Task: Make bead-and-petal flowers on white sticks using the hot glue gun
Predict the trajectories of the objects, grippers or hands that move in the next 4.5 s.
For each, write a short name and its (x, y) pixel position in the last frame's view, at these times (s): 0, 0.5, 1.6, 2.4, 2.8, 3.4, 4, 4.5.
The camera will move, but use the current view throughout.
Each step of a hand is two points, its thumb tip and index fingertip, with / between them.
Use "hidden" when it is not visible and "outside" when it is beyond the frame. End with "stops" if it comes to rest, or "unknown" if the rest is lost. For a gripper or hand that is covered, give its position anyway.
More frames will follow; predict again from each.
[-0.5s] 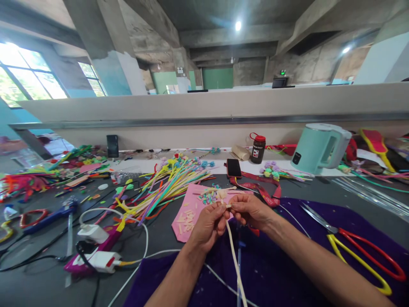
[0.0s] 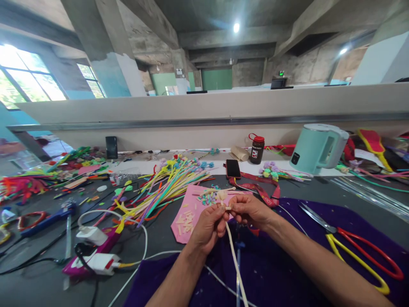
white stick with cream flower head: (231, 242) (226, 246) (222, 259) (222, 257) (222, 260) (221, 259) (220, 259) (224, 248)
left hand: (226, 208)/(228, 214) (228, 210)/(231, 213) (233, 218)/(237, 226) (234, 219)/(239, 229) (235, 219)/(239, 229) (234, 219)/(239, 227) (233, 218)/(237, 227) (228, 209)/(234, 213)
right hand: (231, 206)/(231, 210) (239, 201)/(236, 203) (240, 208)/(238, 209) (242, 209)/(241, 211) (242, 210)/(240, 212) (242, 210)/(240, 212) (242, 207)/(240, 211) (242, 191)/(237, 188)

